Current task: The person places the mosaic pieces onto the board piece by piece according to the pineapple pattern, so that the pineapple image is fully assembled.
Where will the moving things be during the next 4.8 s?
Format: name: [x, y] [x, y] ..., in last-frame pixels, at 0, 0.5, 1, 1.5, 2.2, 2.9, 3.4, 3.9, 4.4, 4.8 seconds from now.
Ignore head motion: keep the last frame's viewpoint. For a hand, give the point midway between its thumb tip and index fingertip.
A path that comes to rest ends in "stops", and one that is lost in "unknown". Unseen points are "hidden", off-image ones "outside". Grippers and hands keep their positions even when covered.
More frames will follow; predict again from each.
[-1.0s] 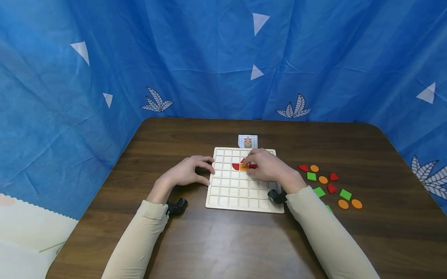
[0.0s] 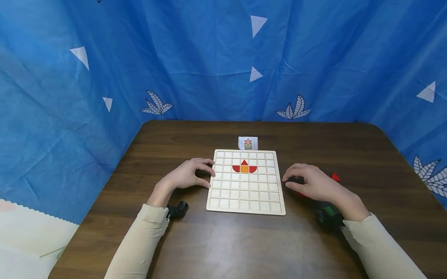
red quarter-circle mosaic piece: hidden [302, 193] [302, 194] [298, 194] [297, 198] [296, 199] [294, 194] [272, 180] [249, 173] [236, 174]
right hand: [286, 185] [306, 188] [303, 199] [296, 197] [297, 203] [299, 204] [295, 198] [275, 184] [250, 177] [238, 177]

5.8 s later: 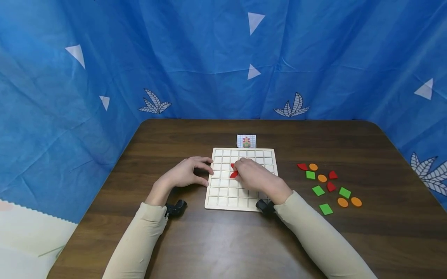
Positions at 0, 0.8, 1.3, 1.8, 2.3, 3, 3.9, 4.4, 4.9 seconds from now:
orange round mosaic piece: [356, 201] [356, 201] [356, 201] [356, 201] [356, 201] [356, 201] [356, 201] [355, 201] [341, 188]
right hand: [236, 177] [244, 179] [255, 187] [281, 190] [310, 190] [347, 193] [358, 204] [357, 204] [342, 192]

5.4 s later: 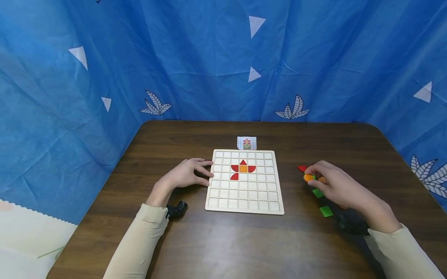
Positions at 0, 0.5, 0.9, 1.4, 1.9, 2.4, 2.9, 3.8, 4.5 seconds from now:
orange round mosaic piece: [309, 177] [286, 171] [269, 169] [252, 170] [243, 174] [243, 177] stops
right hand: [309, 181] [287, 175] [270, 173] [251, 174] [242, 176] [242, 180] [242, 180] [246, 185] [260, 185]

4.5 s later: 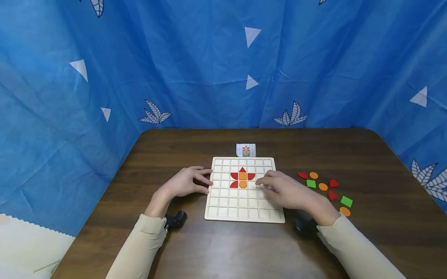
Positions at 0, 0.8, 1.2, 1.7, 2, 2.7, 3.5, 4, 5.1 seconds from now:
right hand: [260, 192] [320, 182] [334, 181] [334, 187] [334, 185] [335, 185] [336, 187] [337, 187] [336, 183]

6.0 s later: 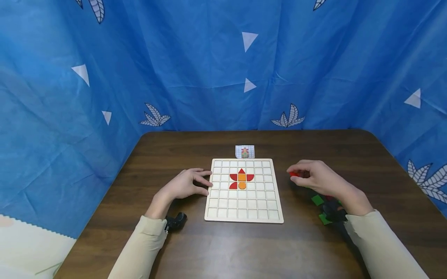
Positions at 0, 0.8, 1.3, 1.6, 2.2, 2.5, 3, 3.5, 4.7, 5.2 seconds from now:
red quarter-circle mosaic piece: [294, 174] [256, 180] [252, 183] [252, 182] [250, 185] stops
right hand: [291, 179] [251, 187] [248, 190] [248, 188] [250, 189] [250, 192] [255, 194] [272, 194] [328, 186] [324, 188]

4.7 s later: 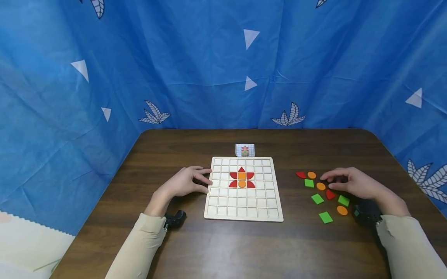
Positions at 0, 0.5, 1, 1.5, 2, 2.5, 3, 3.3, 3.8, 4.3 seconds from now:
orange round mosaic piece: [321, 186] [321, 186] [320, 186] [320, 184] [320, 186] [316, 181] [291, 177] [268, 178] [240, 185] [232, 189]
right hand: [328, 185] [324, 187] [321, 188] [322, 187] [322, 190] [318, 187] [293, 182] [269, 183] [240, 189] [232, 194]

